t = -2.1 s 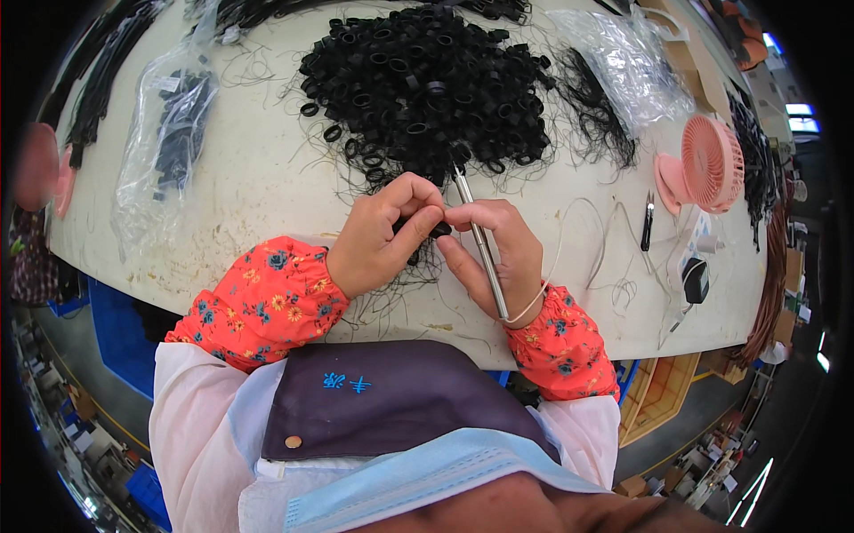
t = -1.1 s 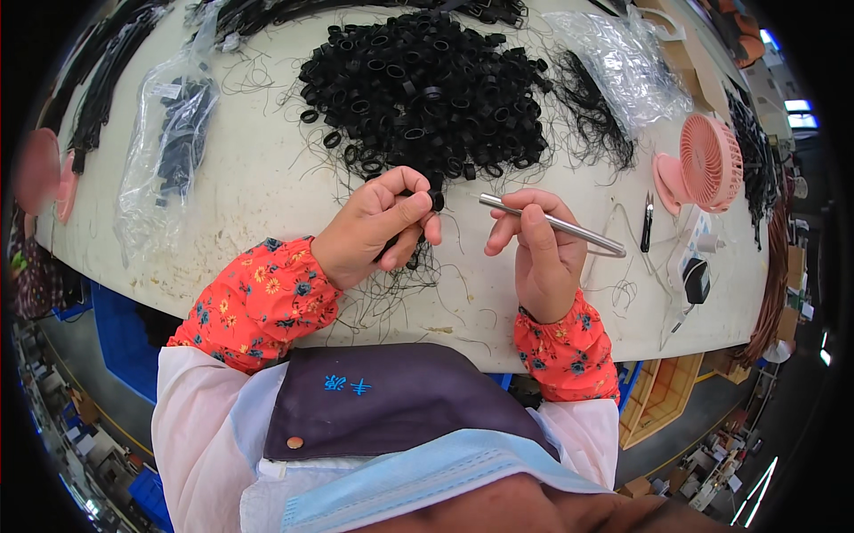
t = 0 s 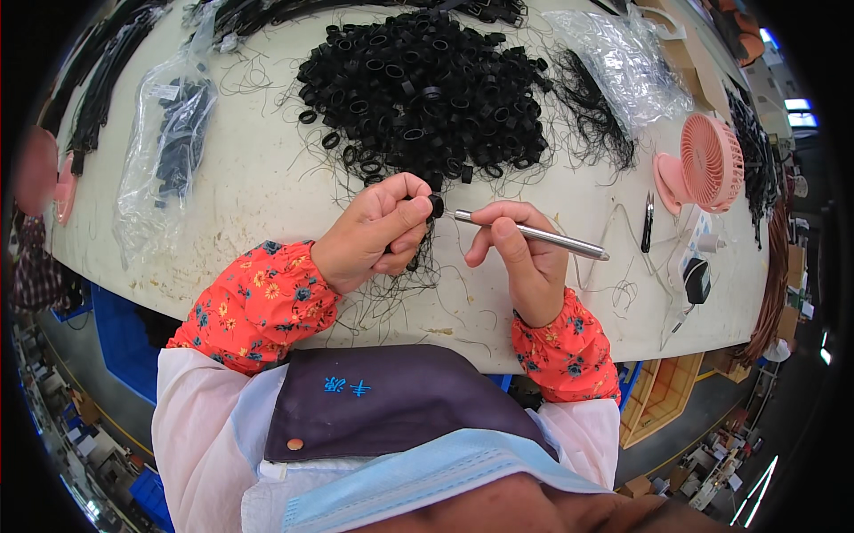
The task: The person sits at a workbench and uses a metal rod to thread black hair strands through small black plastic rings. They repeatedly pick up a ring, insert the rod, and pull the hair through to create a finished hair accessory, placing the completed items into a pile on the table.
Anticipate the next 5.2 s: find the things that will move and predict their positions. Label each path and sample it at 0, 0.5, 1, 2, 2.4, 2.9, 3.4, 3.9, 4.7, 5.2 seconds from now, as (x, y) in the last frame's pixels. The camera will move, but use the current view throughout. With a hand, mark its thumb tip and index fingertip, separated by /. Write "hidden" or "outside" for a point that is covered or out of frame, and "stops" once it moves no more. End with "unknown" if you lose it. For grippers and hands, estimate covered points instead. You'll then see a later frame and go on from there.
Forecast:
silver metal rod tool: (530, 233) (496, 235) (498, 248) (540, 233) (557, 227) (561, 227) (554, 223) (532, 211) (470, 236) (507, 241)
small black ring: (436, 207) (454, 232) (452, 234) (443, 215) (424, 193) hidden hidden hidden hidden hidden
small black ring: hidden hidden hidden hidden hidden hidden hidden hidden (444, 233) (471, 227)
left hand: (428, 199)/(426, 206) (435, 239)/(439, 231) (440, 232)/(444, 234) (435, 218)/(433, 216) (419, 193)/(413, 200) (400, 184)/(404, 197) (410, 225)/(410, 214) (411, 223)/(411, 220) (396, 204)/(420, 199) (381, 164)/(396, 154)
right hand: (503, 223)/(476, 214) (454, 247)/(462, 212) (457, 245)/(471, 221) (515, 223)/(488, 217) (541, 213)/(511, 208) (551, 212)/(515, 208) (539, 210)/(510, 203) (504, 202)/(483, 202) (432, 256)/(447, 231) (474, 246)/(490, 232)

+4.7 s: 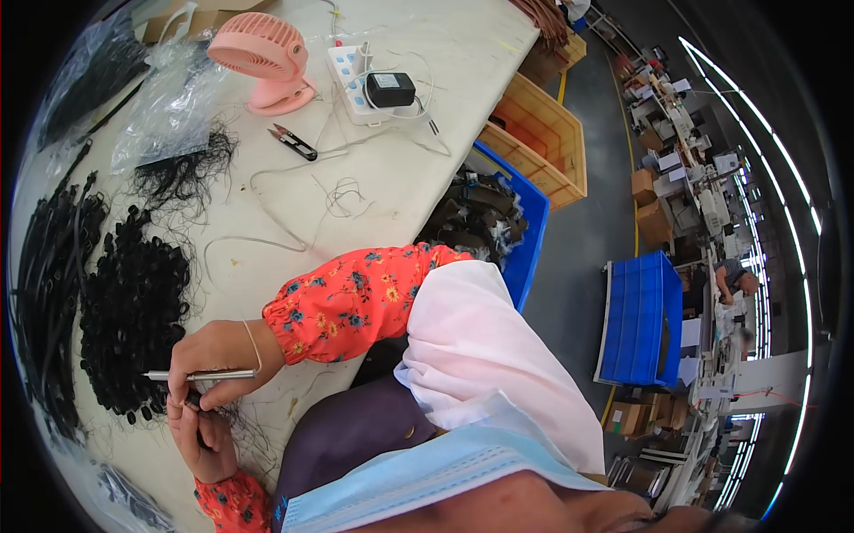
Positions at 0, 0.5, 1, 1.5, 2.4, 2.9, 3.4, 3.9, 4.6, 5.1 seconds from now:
silver metal rod tool: (201, 376) (201, 359) (208, 347) (211, 341) (217, 362) (203, 326) (204, 333) (206, 332) (223, 358) (210, 343)
small black ring: (192, 397) (178, 390) (189, 379) (199, 369) (208, 383) (212, 383) (212, 385) (210, 384) (207, 375) (208, 387)
left hand: (182, 405)/(185, 384) (158, 400)/(157, 383) (158, 394)/(160, 380) (190, 390)/(174, 370) (204, 385)/(202, 378) (199, 387)/(197, 381) (199, 388)/(198, 382) (198, 387)/(197, 382) (204, 383)/(202, 374) (193, 386)/(195, 382)
right hand: (210, 408)/(187, 398) (201, 384)/(180, 381) (200, 366)/(185, 365) (208, 365)/(187, 357) (215, 376)/(194, 377) (192, 337)/(195, 354) (194, 349)/(199, 366) (198, 360)/(192, 359) (217, 365)/(190, 369) (200, 363)/(191, 361)

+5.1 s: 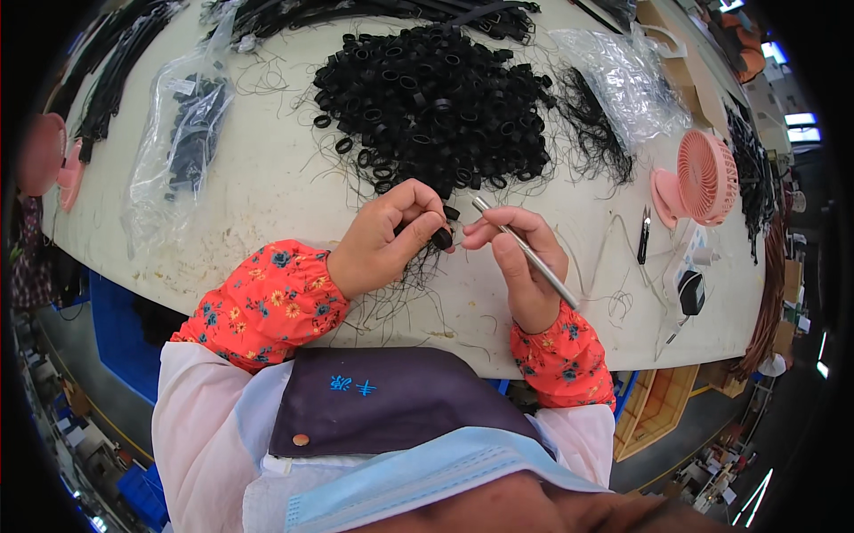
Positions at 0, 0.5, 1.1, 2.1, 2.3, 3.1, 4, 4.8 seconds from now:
silver metal rod tool: (526, 252) (532, 243) (528, 257) (508, 251) (508, 248) (543, 239) (527, 238) (506, 258)
small black ring: (442, 239) (441, 242) (440, 238) (460, 232) (459, 230) (450, 220) (491, 214) (465, 243)
left hand: (437, 220)/(436, 219) (436, 223)/(437, 219) (435, 220)/(435, 216) (451, 245)/(443, 240) (452, 244)/(444, 233) (440, 225)/(436, 221) (430, 212)/(444, 186) (455, 247)/(453, 251)
right hand: (495, 239)/(484, 223) (507, 235)/(478, 230) (486, 248)/(481, 228) (469, 243)/(485, 214) (471, 241)/(483, 212) (520, 229)/(496, 224) (491, 227)/(506, 207) (468, 253)/(484, 234)

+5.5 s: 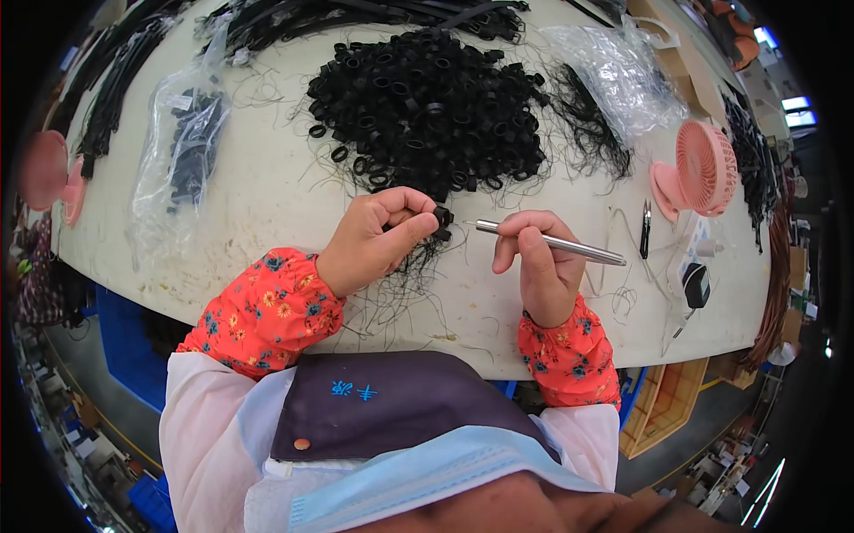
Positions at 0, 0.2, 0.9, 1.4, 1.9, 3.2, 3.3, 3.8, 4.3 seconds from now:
silver metal rod tool: (550, 243) (539, 244) (548, 243) (521, 245) (526, 239) (514, 243) (511, 243) (501, 255) (489, 261)
small black ring: (442, 217) (443, 218) (445, 222) (478, 227) hidden hidden hidden hidden hidden
small black ring: hidden hidden hidden hidden hidden (474, 226) (471, 227) (460, 237) (452, 243)
handful of black rings: hidden hidden hidden hidden hidden (368, 223) (382, 230) (406, 241) (404, 236)
left hand: (432, 218)/(431, 214) (432, 218)/(431, 215) (435, 226)/(438, 221) (413, 196)/(432, 193) (439, 233)/(438, 221) (397, 175)/(409, 169) (412, 190)/(421, 182) (441, 244)/(450, 225) (438, 228)/(440, 228)
right hand: (525, 233)/(503, 223) (513, 234)/(489, 229) (511, 234)/(497, 217) (482, 234)/(496, 213) (504, 221)/(498, 205) (478, 233)/(488, 210) (475, 236)/(484, 210) (467, 242)/(474, 220) (458, 252)/(462, 232)

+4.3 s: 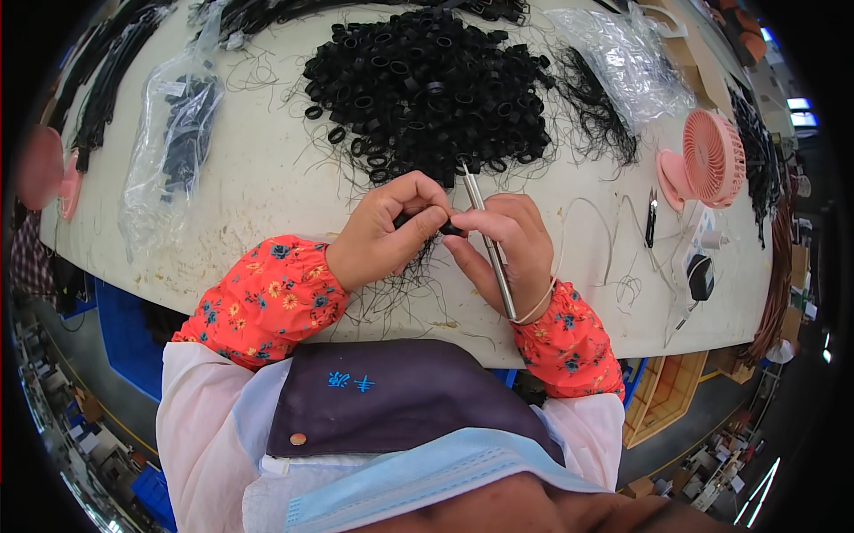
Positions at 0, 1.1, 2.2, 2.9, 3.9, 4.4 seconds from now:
silver metal rod tool: (491, 247) (533, 224) (505, 238) (500, 242) (488, 253) (486, 249)
small black ring: (452, 228) (439, 226) (464, 214) (456, 224) (445, 228) (444, 226)
left hand: (438, 212)/(441, 212) (433, 203)/(431, 203) (439, 216)/(457, 185) (440, 216)/(445, 212) (434, 216)/(437, 213) (433, 210)/(436, 208)
right hand: (459, 237)/(463, 217) (515, 216)/(481, 214) (481, 223)/(485, 204) (470, 231)/(477, 210) (460, 239)/(462, 225) (459, 236)/(461, 224)

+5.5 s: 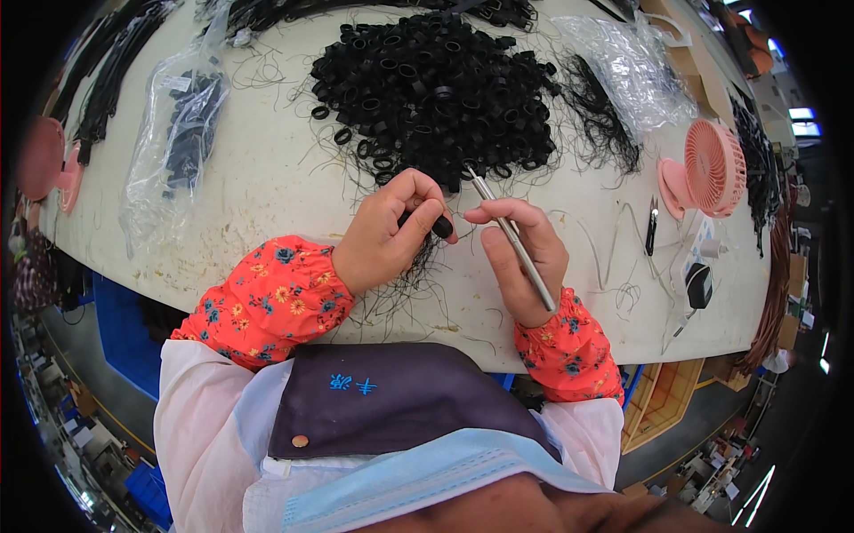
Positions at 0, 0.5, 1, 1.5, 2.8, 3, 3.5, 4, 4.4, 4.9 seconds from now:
silver metal rod tool: (515, 243) (536, 235) (539, 238) (534, 235) (507, 241) (509, 246) (528, 235) (551, 236) stops
small black ring: (442, 228) (442, 230) (441, 228) (489, 212) (461, 224) hidden hidden hidden hidden hidden
handful of black rings: (404, 219) (406, 222) (404, 219) (382, 208) (306, 233) (369, 248) (379, 234) (226, 268) hidden hidden
left hand: (438, 202)/(438, 205) (440, 209)/(439, 213) (440, 206)/(438, 209) (400, 155)/(417, 159) (301, 196)/(325, 182) (364, 200)/(383, 209) (376, 191)/(415, 182) (226, 228)/(239, 232) (136, 181)/(152, 161) (346, 284)/(353, 259)
right hand: (485, 233)/(487, 212) (513, 225)/(486, 226) (500, 231)/(490, 219) (497, 222)/(514, 197) (481, 229)/(485, 210) (474, 233)/(464, 224) (481, 228)/(500, 227) (515, 208)/(519, 195) stops

